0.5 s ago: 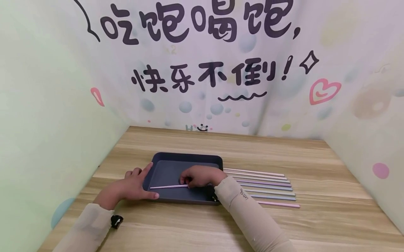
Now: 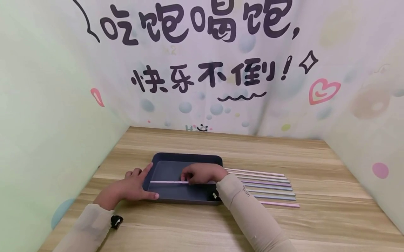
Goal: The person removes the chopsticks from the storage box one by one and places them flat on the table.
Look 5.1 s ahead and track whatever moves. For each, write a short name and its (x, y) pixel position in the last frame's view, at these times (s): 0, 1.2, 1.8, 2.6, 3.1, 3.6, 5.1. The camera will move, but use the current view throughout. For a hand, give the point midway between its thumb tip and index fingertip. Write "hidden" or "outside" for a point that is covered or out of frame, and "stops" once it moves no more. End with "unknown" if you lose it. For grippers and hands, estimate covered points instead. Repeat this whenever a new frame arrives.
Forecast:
pink chopstick: (183, 183) (189, 166) (229, 166) (259, 169) (259, 167) (259, 166) hidden
right hand: (186, 183) (191, 168) (229, 167) (260, 169) stops

